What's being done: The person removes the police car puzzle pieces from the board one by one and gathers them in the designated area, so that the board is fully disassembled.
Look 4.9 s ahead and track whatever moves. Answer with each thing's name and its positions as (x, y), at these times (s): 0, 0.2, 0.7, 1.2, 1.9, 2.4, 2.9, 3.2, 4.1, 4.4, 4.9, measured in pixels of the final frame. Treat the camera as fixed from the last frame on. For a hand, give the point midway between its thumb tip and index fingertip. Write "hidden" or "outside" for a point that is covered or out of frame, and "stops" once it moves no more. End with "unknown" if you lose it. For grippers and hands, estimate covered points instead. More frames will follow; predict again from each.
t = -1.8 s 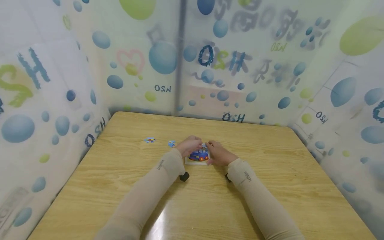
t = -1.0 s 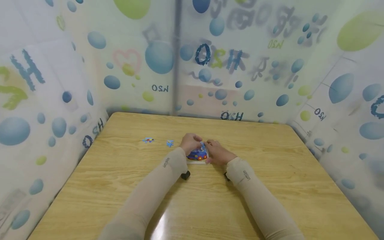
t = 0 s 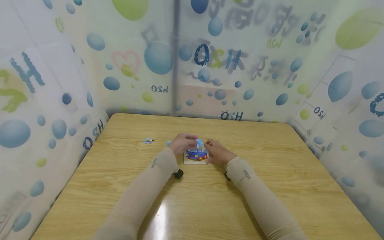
light blue puzzle piece: (199, 143) (197, 143) (195, 142) (192, 141) (188, 140) (183, 139) (180, 140) (178, 140) (173, 139) (171, 140) (165, 139)
left hand: (194, 140) (192, 140) (189, 139) (186, 138) (182, 137) (177, 137) (174, 137) (173, 137) (167, 137) (165, 136) (159, 136)

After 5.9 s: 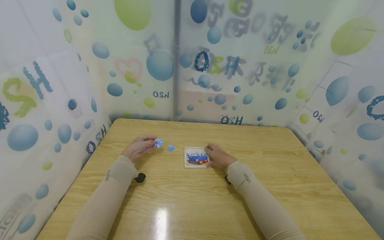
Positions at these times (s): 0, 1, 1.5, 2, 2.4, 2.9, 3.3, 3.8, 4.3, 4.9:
light blue puzzle piece: (158, 143) (149, 142) (143, 142) (140, 143) (137, 143) (136, 144) (135, 146) stops
left hand: (153, 140) (143, 139) (138, 139) (135, 140) (133, 141) (130, 141) stops

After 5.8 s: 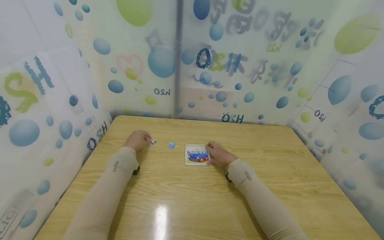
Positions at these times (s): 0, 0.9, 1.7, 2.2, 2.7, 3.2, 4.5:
left hand: (147, 142) (149, 144) (152, 138) (168, 143) (178, 146) (185, 150) (188, 153)

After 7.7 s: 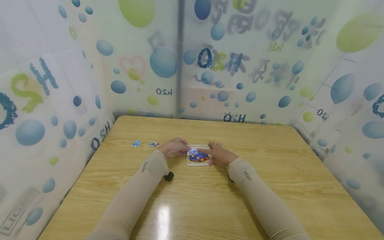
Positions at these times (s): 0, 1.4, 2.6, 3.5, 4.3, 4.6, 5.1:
dark blue puzzle piece: (192, 152) (186, 148) (175, 151) (174, 154) (175, 154) (175, 154) hidden
left hand: (186, 146) (180, 143) (169, 148) (169, 152) (168, 152) (169, 150) (180, 155)

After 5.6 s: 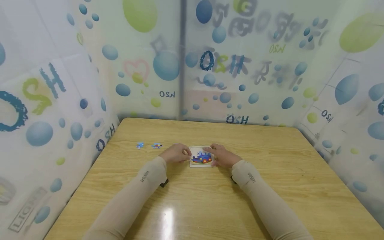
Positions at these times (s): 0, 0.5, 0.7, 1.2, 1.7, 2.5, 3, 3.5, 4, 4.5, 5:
blue and white puzzle piece: (202, 156) (202, 156) (202, 156) (202, 156) (202, 155) (202, 154) (201, 153) (198, 149) (198, 149) (195, 148) (191, 148)
left hand: (187, 158) (189, 161) (189, 159) (194, 155) (195, 156) (197, 153) (199, 153) (196, 150) (195, 147) (192, 146) (188, 147)

